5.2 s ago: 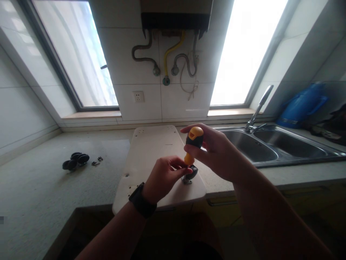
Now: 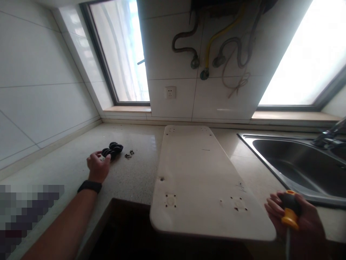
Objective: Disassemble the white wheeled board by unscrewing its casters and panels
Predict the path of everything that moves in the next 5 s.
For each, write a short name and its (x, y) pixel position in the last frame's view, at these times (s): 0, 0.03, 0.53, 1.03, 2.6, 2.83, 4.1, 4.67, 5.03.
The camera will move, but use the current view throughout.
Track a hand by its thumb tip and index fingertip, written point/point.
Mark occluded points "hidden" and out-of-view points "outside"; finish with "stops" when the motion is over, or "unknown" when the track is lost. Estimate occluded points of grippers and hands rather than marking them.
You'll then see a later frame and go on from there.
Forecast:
yellow and black screwdriver: (290, 219) (290, 219) (286, 222) (276, 215) (238, 178) (256, 202) (187, 149) (176, 153) (179, 156)
white board: (198, 174) (198, 174) (198, 174) (195, 170) (182, 160) (187, 160) (197, 166) stops
left hand: (109, 155)/(102, 152) (110, 154)/(103, 152) outside/(188, 236) (169, 215)/(188, 219) (139, 166)/(145, 171) (138, 162)/(146, 166) (134, 159)/(135, 160) (149, 172)/(155, 168) (152, 176)/(158, 172)
right hand: (290, 197)/(284, 197) (289, 196)/(283, 197) (290, 194)/(283, 198) (275, 185)/(274, 191) (233, 154)/(234, 158) (246, 171)/(249, 175) (190, 129)/(200, 125) (175, 131)/(185, 127) (179, 134)/(188, 129)

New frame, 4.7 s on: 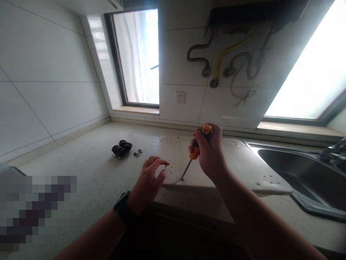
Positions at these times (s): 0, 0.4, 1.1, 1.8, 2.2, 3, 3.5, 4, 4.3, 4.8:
yellow and black screwdriver: (195, 152) (199, 155) (199, 156) (192, 157) (186, 154) (189, 154) (189, 154) (187, 152) (188, 153) (188, 155)
white board: (215, 165) (215, 165) (217, 171) (214, 175) stops
left hand: (164, 169)/(169, 166) (166, 173)/(172, 170) (173, 176)/(178, 173) (187, 172)/(193, 171) (188, 174)/(192, 171) (188, 174)/(192, 166) (189, 174)/(188, 168) (190, 175)/(184, 168) (186, 173)/(189, 167) (187, 174)/(189, 170)
right hand: (196, 132)/(204, 129) (200, 135)/(208, 131) (203, 135)/(213, 133) (190, 139)/(200, 133) (185, 141)/(185, 127) (187, 141)/(190, 131) (183, 140)/(193, 128) (184, 138)/(188, 125) (189, 138)/(188, 124) (184, 141)/(189, 126)

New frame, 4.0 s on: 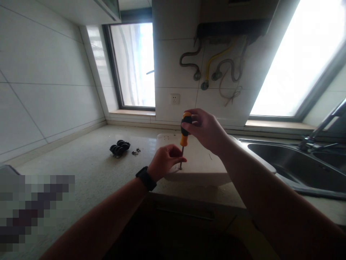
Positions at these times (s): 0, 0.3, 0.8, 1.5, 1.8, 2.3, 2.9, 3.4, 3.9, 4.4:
left hand: (188, 161)/(182, 156) (184, 160)/(187, 155) (185, 160)/(186, 157) (186, 164)/(188, 161) (187, 162)/(186, 160) (188, 162)/(187, 160) (187, 164)/(188, 162) (186, 164)/(186, 163) (189, 163)/(182, 164) (190, 163)/(180, 162)
right hand: (181, 125)/(184, 115) (185, 125)/(184, 114) (181, 127)/(185, 115) (184, 130)/(182, 115) (179, 128)/(181, 117) (178, 129)/(187, 121) (177, 129)/(192, 124) (181, 129)/(185, 121) (178, 128)/(186, 118) (182, 126)/(187, 116)

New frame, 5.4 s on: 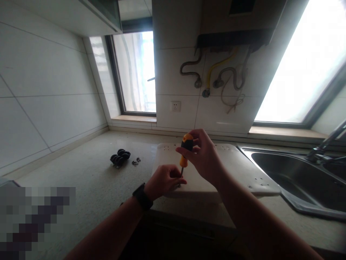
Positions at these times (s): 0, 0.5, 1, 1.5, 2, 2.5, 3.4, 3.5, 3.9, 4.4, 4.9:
yellow and black screwdriver: (184, 157) (183, 157) (181, 157) (182, 158) (182, 158) (181, 157) (208, 154) (209, 154) (211, 158) (212, 163) (213, 167)
left hand: (189, 180)/(181, 180) (186, 182)/(186, 180) (188, 181)/(182, 183) (186, 182)/(186, 182) (190, 182)/(178, 181) (190, 183)/(178, 180) (180, 187)/(181, 187) (180, 187)/(180, 187) (181, 186)/(180, 180) (182, 187)/(179, 185) (181, 187)/(183, 186)
right hand: (175, 149)/(188, 138) (182, 152)/(179, 136) (178, 151)/(180, 143) (182, 153)/(179, 141) (177, 145)/(178, 137) (183, 151)/(177, 132) (215, 138)/(216, 127) (217, 139)/(218, 128) (220, 143)/(221, 133) (221, 149)/(222, 140) (223, 151)/(223, 142)

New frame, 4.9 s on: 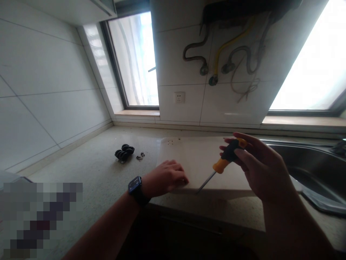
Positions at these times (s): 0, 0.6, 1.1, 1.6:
yellow and black screwdriver: (222, 164) (225, 170) (227, 178) (227, 184)
long dark screw: hidden hidden (170, 159) (136, 153)
left hand: (186, 184)/(189, 184) (188, 184)/(184, 181) (167, 155)/(166, 156) (136, 151)/(137, 151)
right hand: (235, 146)/(235, 136) (237, 153)/(237, 141) (242, 162)/(241, 150) (241, 171)/(239, 158)

